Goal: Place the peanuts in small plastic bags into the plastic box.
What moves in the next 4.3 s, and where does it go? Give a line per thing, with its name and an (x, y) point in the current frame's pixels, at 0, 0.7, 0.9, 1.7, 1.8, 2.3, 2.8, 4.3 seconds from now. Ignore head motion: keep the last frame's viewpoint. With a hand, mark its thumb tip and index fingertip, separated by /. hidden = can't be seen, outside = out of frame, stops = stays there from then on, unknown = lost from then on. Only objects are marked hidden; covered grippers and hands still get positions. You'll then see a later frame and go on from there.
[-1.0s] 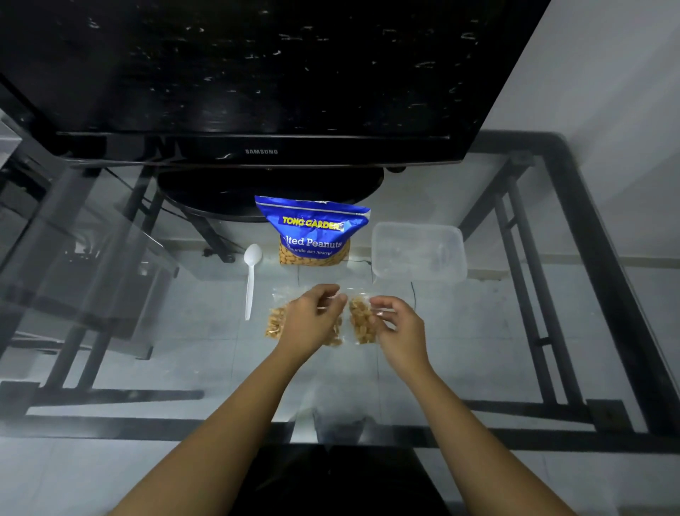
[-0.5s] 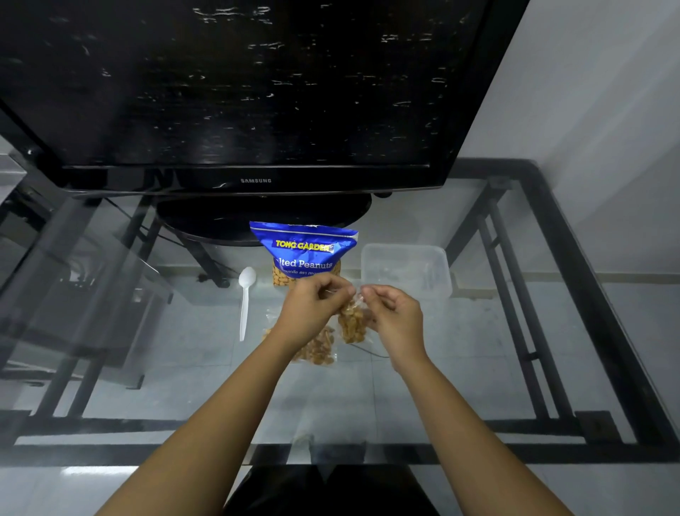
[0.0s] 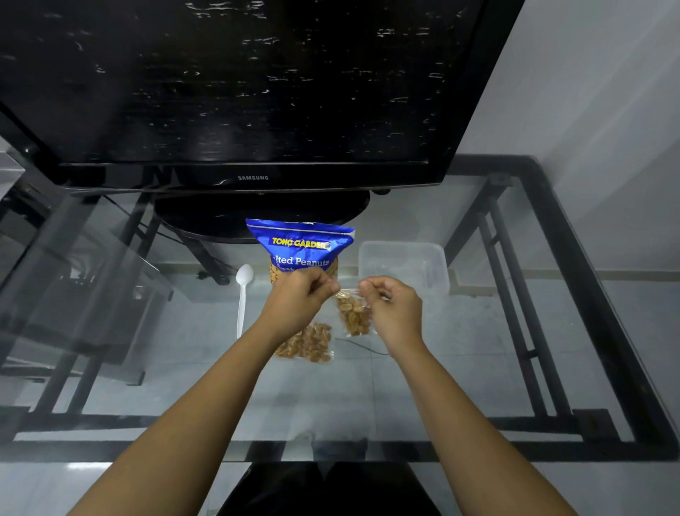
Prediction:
small clear bag of peanuts: (354, 313) (349, 314) (343, 320) (344, 320) (354, 312) (354, 312) (354, 312) (340, 326)
clear plastic box lid: (404, 266) (404, 266) (404, 266) (404, 266) (404, 266) (404, 263) (436, 316) (425, 342)
left hand: (336, 284)/(327, 290) (332, 293)/(326, 297) (334, 307)/(331, 309) (345, 321)/(329, 325) (346, 297)/(333, 294) (383, 276)/(353, 263) (389, 318)/(382, 308) (305, 331)/(295, 324)
right hand: (359, 282)/(357, 285) (352, 286)/(349, 288) (359, 296)/(353, 298) (366, 304)/(370, 301) (386, 294)/(390, 289) (431, 264)/(445, 258) (479, 317)/(489, 303) (334, 337)/(350, 314)

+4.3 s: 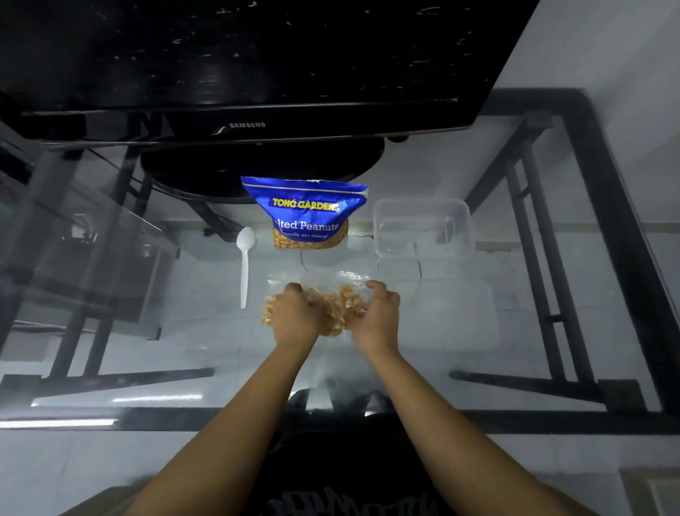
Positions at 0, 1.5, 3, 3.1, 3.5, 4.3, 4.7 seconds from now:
small clear bag of peanuts: (352, 301) (437, 230) (434, 236) (434, 236) hidden hidden hidden
small clear bag of peanuts: (327, 310) (413, 238) (406, 237) (406, 237) hidden hidden hidden
small clear bag of peanuts: (272, 305) (272, 305) (339, 284) (374, 262) (430, 237) (423, 239) (423, 239)
left hand: (314, 301)/(303, 294) (388, 237)/(385, 230) (330, 282)/(337, 281) (359, 264)/(366, 262) (401, 234)/(405, 231) (405, 322)/(395, 296) (402, 322)/(389, 292)
right hand: (345, 307)/(363, 282) (440, 239)/(439, 220) (342, 293)/(356, 268) (373, 273)/(385, 248) (449, 245)/(446, 221) (463, 324)/(496, 293) (458, 331)/(498, 297)

